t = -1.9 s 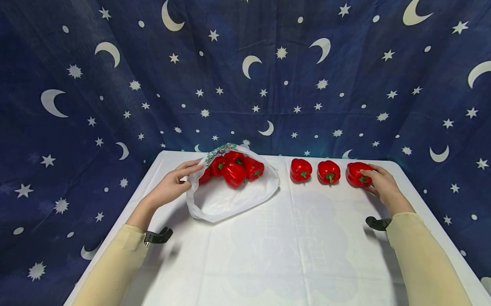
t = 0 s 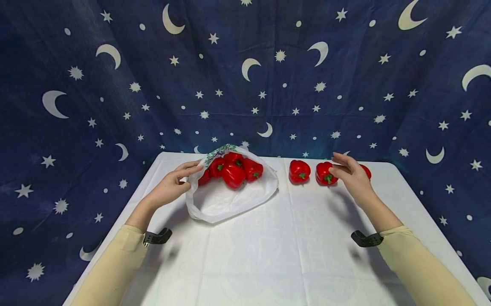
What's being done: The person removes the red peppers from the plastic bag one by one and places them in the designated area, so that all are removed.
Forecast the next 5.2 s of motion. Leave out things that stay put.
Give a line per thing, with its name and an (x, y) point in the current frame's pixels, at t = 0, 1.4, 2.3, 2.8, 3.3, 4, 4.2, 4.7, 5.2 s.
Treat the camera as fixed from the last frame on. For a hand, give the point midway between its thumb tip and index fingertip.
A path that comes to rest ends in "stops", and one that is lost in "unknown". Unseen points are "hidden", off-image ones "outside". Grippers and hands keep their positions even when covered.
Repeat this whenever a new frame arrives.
red bell pepper: (233, 176) (233, 176) (233, 176) (233, 174) (231, 175) (227, 185) (226, 191) (225, 192) (222, 195)
right hand: (336, 160) (262, 186) (238, 176) (233, 172) (233, 173) (227, 182) (225, 184) (222, 185) (220, 191)

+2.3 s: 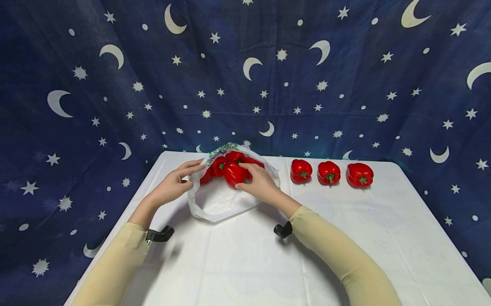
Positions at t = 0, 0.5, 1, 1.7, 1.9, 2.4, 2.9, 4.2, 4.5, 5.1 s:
red bell pepper: (235, 174) (234, 173) (232, 174) (228, 184) (227, 189) (226, 191) (224, 194) (223, 191) (230, 191) (257, 195)
right hand: (239, 175) (234, 171) (234, 172) (229, 181) (227, 183) (223, 184) (222, 190) (222, 188) (229, 188) (258, 191)

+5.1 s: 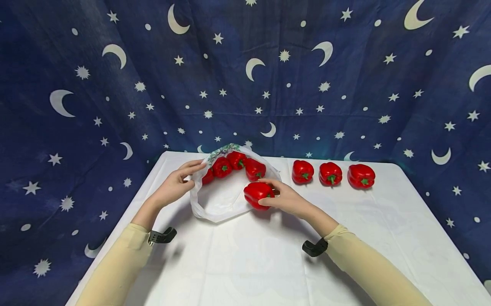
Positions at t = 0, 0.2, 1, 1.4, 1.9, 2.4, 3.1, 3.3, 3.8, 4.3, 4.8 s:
red bell pepper: (259, 196) (272, 195) (328, 182) (359, 174) (389, 170) (396, 172) (392, 180) stops
right hand: (260, 191) (275, 191) (337, 179) (368, 168) (398, 165) (407, 167) (405, 176) (405, 176) (405, 174) (410, 172) (407, 162)

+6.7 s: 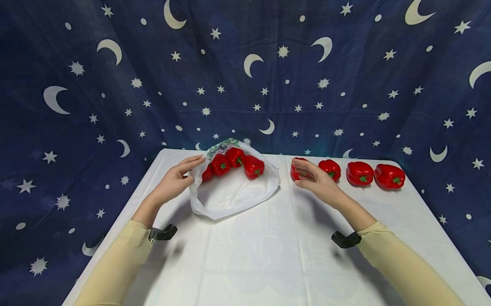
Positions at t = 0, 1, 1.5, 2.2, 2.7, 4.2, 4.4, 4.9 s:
red bell pepper: (254, 167) (254, 167) (255, 166) (254, 166) (251, 172) (246, 180) stops
right hand: (296, 172) (259, 174) (258, 165) (255, 163) (253, 168) (247, 176) stops

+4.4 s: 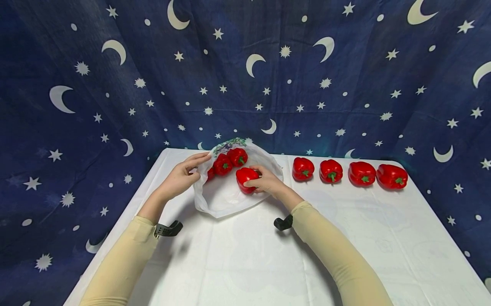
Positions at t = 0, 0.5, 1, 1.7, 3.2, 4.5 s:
red bell pepper: (248, 179) (247, 182) (260, 189) (292, 193) (309, 200) (308, 201)
right hand: (248, 176) (248, 178) (262, 186) (296, 190) (312, 197) (312, 197)

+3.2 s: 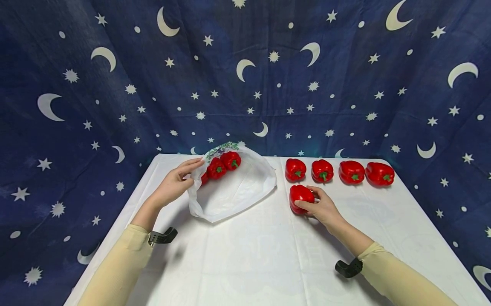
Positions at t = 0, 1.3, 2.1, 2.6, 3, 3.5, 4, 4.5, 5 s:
left hand: (199, 171) (199, 172) (198, 171) (197, 169) (196, 167) (195, 166) (194, 161) (193, 154) (193, 154)
right hand: (305, 196) (305, 196) (314, 188) (307, 180) (280, 183) (252, 184) (238, 174) (234, 166) (234, 162)

